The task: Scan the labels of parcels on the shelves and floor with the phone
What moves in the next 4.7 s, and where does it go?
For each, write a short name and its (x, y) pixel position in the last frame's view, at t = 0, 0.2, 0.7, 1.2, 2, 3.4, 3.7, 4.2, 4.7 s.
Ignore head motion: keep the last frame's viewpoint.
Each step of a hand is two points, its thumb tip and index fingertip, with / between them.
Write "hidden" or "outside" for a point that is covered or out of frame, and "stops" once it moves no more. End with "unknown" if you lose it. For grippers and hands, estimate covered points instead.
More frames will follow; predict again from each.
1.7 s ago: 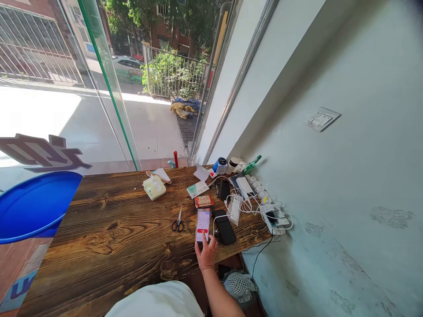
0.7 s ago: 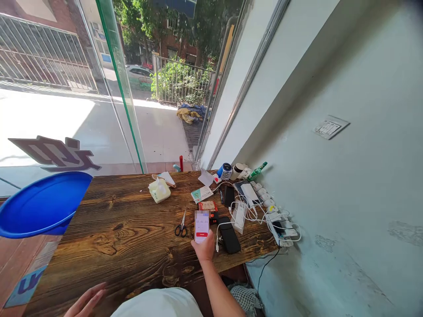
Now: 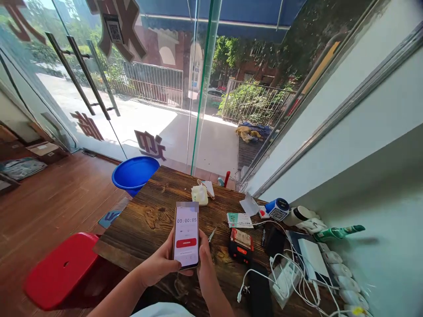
smartphone with lit screen: (186, 235) (177, 238) (116, 251) outside hidden hidden hidden hidden hidden
left hand: (179, 269)/(180, 222) (168, 272)/(169, 226) (91, 286)/(113, 234) outside unknown
right hand: (202, 244)/(193, 229) (189, 240)/(182, 232) (118, 248)/(127, 238) outside unknown

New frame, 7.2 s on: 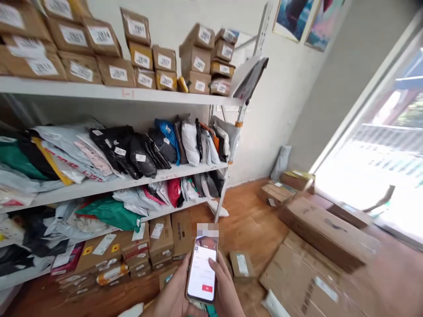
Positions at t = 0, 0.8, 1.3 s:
smartphone with lit screen: (203, 268) (185, 299) (177, 297)
left hand: (187, 265)/(199, 259) (172, 281)/(192, 286) (165, 280)/(186, 283)
right hand: (204, 261)/(203, 251) (187, 289)/(191, 275) (181, 306)/(183, 274)

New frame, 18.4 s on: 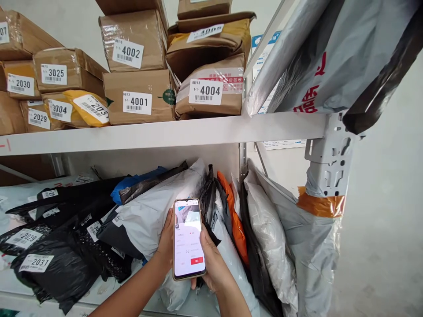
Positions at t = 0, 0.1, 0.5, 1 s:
smartphone with lit screen: (188, 239) (188, 238) (188, 238) (192, 258)
right hand: (199, 228)/(191, 217) (199, 228)/(191, 217) (198, 228)/(190, 218) (192, 297)/(200, 231)

